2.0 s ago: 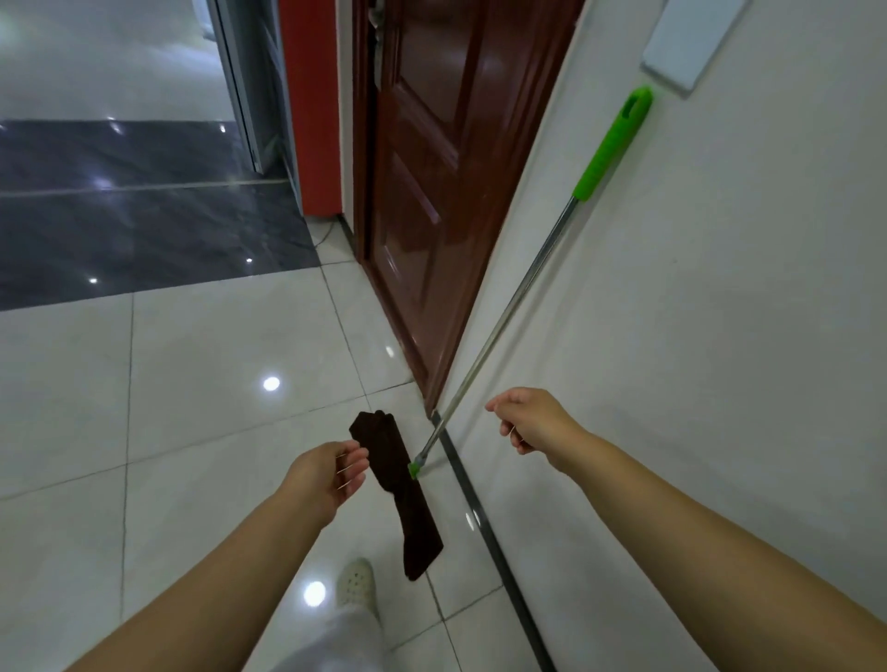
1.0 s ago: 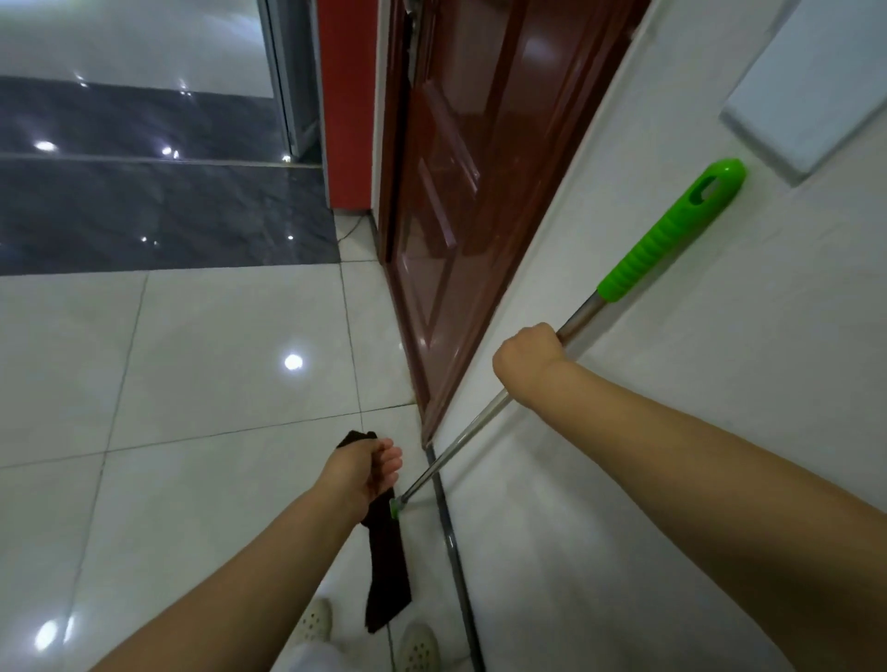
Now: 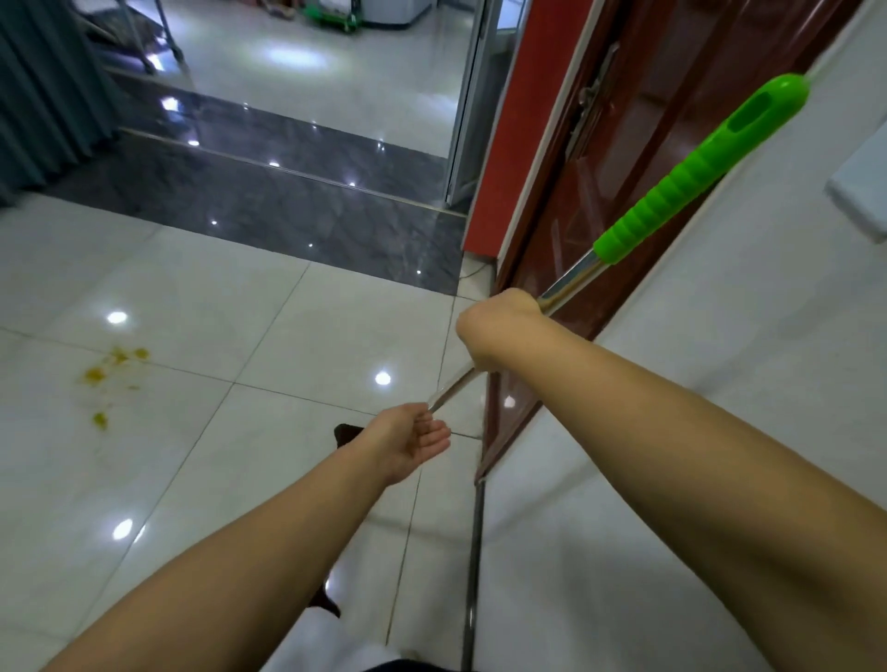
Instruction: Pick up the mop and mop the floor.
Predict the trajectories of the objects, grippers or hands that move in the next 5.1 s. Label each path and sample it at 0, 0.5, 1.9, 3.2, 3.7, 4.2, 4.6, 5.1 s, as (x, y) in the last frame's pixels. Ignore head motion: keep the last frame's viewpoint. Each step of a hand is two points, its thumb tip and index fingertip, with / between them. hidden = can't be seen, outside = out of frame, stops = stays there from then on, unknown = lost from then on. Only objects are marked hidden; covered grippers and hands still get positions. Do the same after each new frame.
flat mop with green grip and brown cloth: (455, 387) (275, 379) (249, 466) (173, 413) (31, 397) outside (27, 383) (172, 326)
left hand: (426, 411)/(439, 423) (249, 384)/(272, 380) (205, 458)/(212, 456) (173, 383)/(177, 380) (4, 366)/(7, 362) outside (1, 356)/outside (162, 297)/(162, 286)
right hand: (489, 337)/(480, 337) (289, 341)/(288, 338) (245, 453)/(265, 453) (171, 365)/(170, 354) outside outside outside (148, 283)/(147, 269)

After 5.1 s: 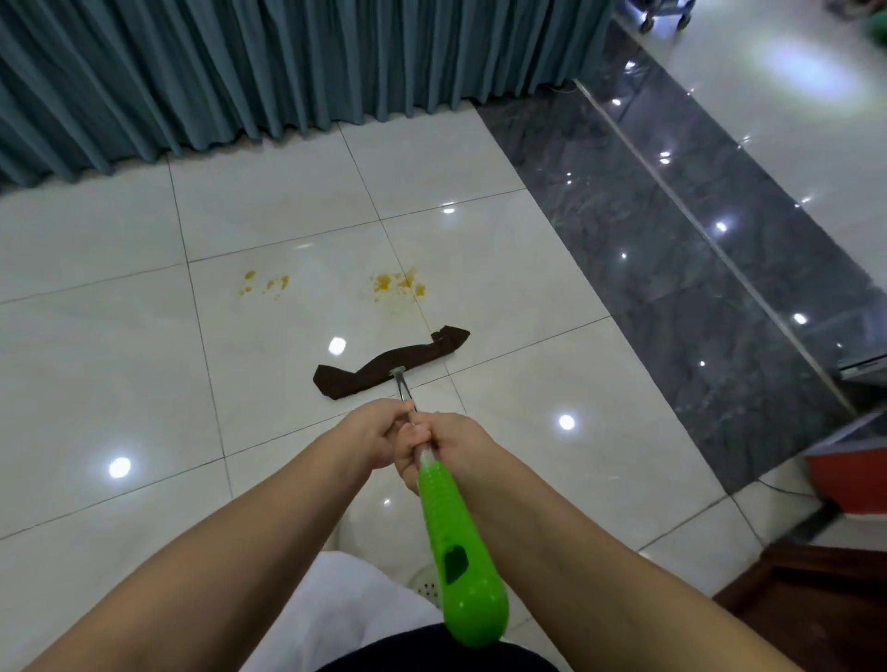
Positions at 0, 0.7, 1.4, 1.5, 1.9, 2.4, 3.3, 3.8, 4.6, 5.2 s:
flat mop with green grip and brown cloth: (410, 406) (441, 326) (443, 211) (452, 212) (523, 226) (618, 237) (591, 198) (560, 157) (565, 98) (589, 107)
left hand: (414, 412)/(415, 428) (441, 338)/(440, 348) (446, 228)/(446, 232) (453, 231)/(455, 233) (516, 239)/(520, 241) (611, 251)/(620, 252) (593, 196)/(603, 197) (562, 157)/(572, 155) (567, 102)/(573, 95) (587, 112)/(598, 101)
right hand: (405, 417)/(412, 418) (437, 334)/(445, 328) (445, 210)/(446, 199) (455, 212)/(454, 201) (531, 227)/(539, 214) (638, 235)/(650, 224) unknown

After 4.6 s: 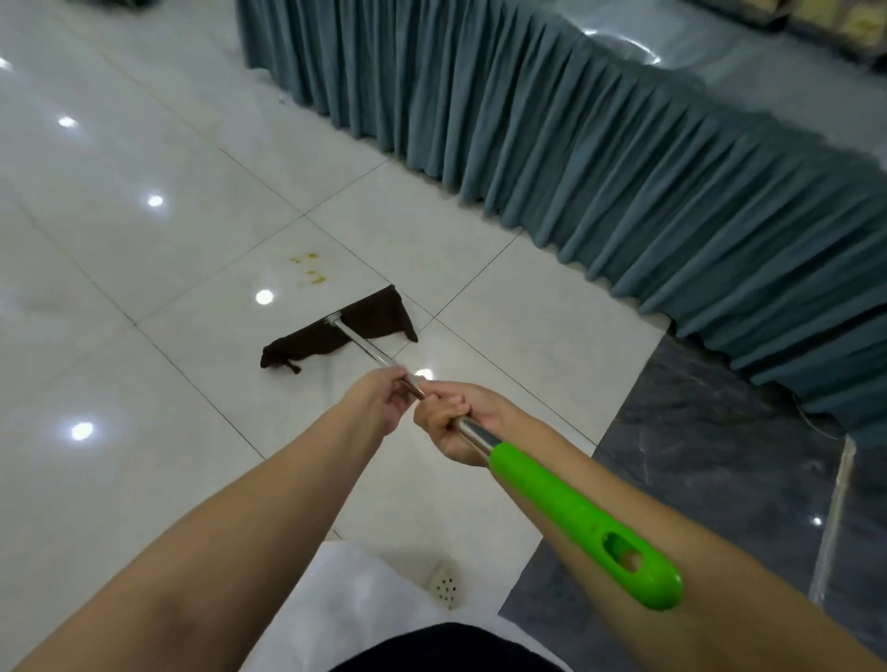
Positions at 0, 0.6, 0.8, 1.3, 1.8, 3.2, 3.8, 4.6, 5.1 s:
flat mop with green grip and brown cloth: (396, 371) (430, 417) (419, 405) (346, 295) (333, 243) (540, 539) (581, 541) (498, 325) (376, 220)
left hand: (406, 379)/(408, 378) (439, 423)/(441, 425) (428, 415)/(426, 411) (355, 316)/(359, 305) (340, 263)/(341, 256) (530, 526)/(544, 543) (592, 532)/(622, 541) (496, 341)/(504, 342) (387, 246)/(389, 242)

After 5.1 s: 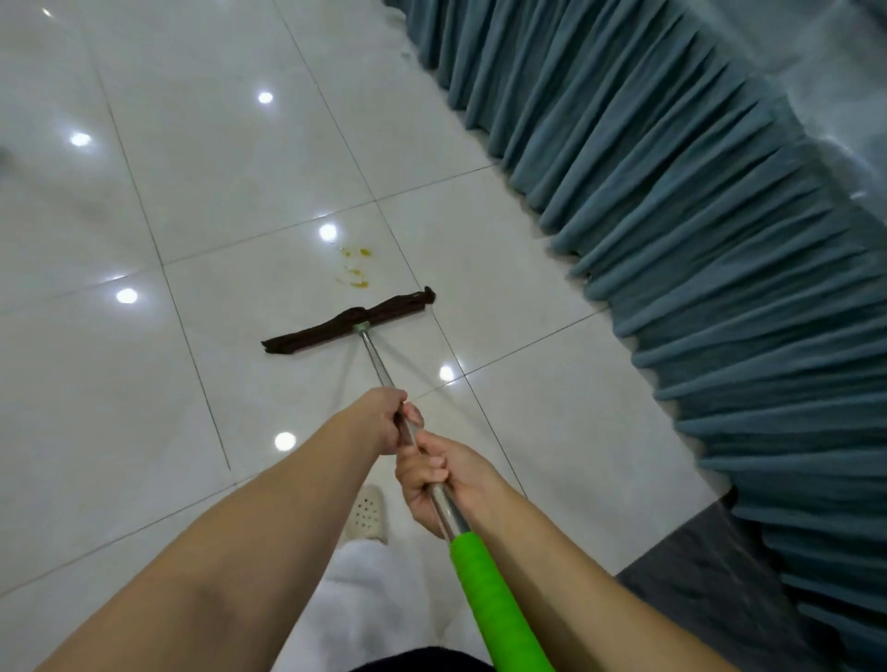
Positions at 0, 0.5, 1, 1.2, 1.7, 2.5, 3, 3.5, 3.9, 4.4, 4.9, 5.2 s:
flat mop with green grip and brown cloth: (392, 392) (387, 263) (426, 190) (427, 176) (412, 170) (476, 195) (379, 163) (217, 125) (195, 144) (312, 196) (422, 302) (412, 376)
left hand: (406, 399)/(406, 407) (402, 282)/(402, 284) (431, 208)/(434, 207) (427, 196)/(431, 194) (409, 192)/(418, 189) (482, 224)/(490, 222) (393, 184)/(399, 178) (241, 151)/(239, 145) (220, 172)/(221, 167) (331, 217)/(332, 215) (428, 316)/(431, 320) (413, 376)/(418, 388)
right hand: (405, 426)/(415, 424) (404, 269)/(408, 260) (449, 193)/(456, 180) (452, 180)/(461, 163) (439, 170)/(444, 152) (546, 163)/(516, 184) (412, 159)/(411, 150) (235, 133)/(232, 113) (209, 154)/(206, 129) (331, 208)/(332, 190) (434, 329)/(446, 312) (412, 402)/(425, 389)

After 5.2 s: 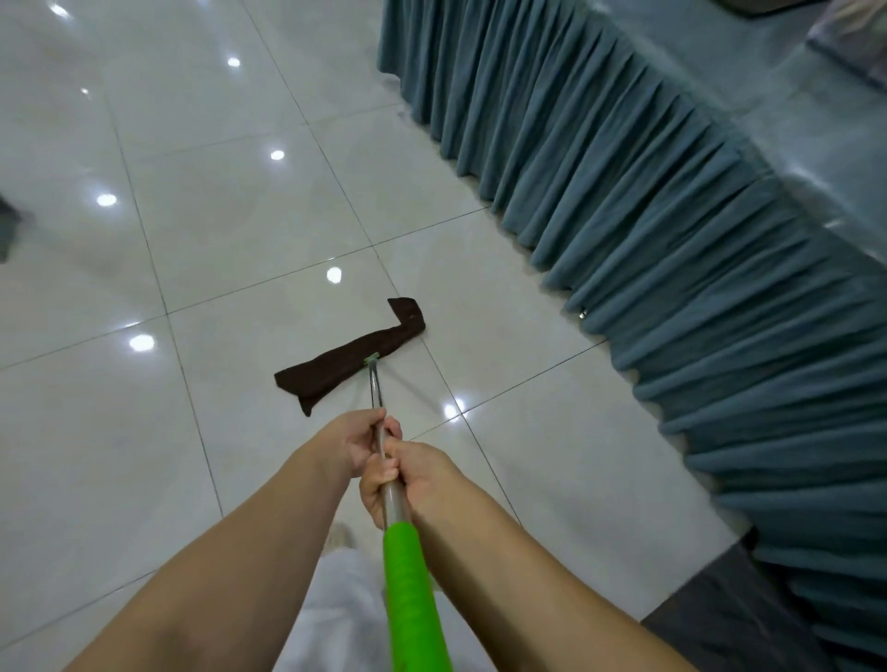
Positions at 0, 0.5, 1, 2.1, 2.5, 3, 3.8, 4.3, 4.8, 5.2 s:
flat mop with green grip and brown cloth: (378, 410) (325, 587) outside outside outside outside outside outside outside outside
left hand: (385, 411)/(387, 422) (356, 560)/(352, 584) outside outside outside outside outside outside outside outside
right hand: (374, 436)/(385, 422) (323, 648)/(333, 642) outside outside unknown

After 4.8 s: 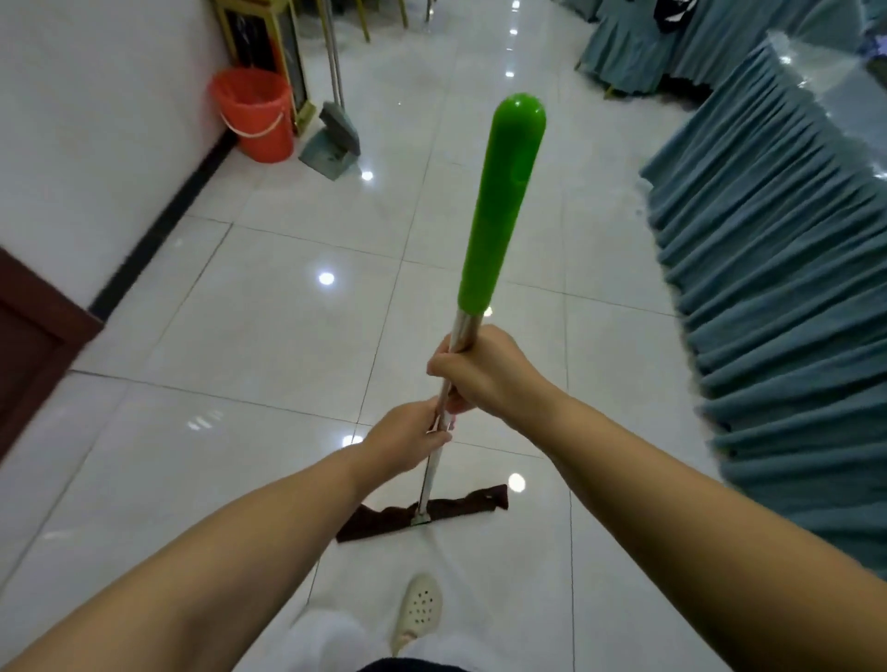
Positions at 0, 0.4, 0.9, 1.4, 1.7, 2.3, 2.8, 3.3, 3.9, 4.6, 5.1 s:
flat mop with green grip and brown cloth: (442, 410) (351, 353) (195, 256) (130, 171) (93, 118) (52, 68) (1, 18) outside outside outside outside
left hand: (452, 428)/(449, 425) (358, 371)/(357, 370) (198, 268)/(200, 266) (130, 167)/(136, 172) (102, 124)/(104, 119) (64, 74)/(60, 59) (12, 21)/(14, 15) outside outside outside outside
right hand: (433, 366)/(443, 376) (309, 297)/(320, 302) (114, 176)/(131, 181) (39, 72)/(65, 85) (12, 20)/(33, 36) outside outside outside outside outside outside

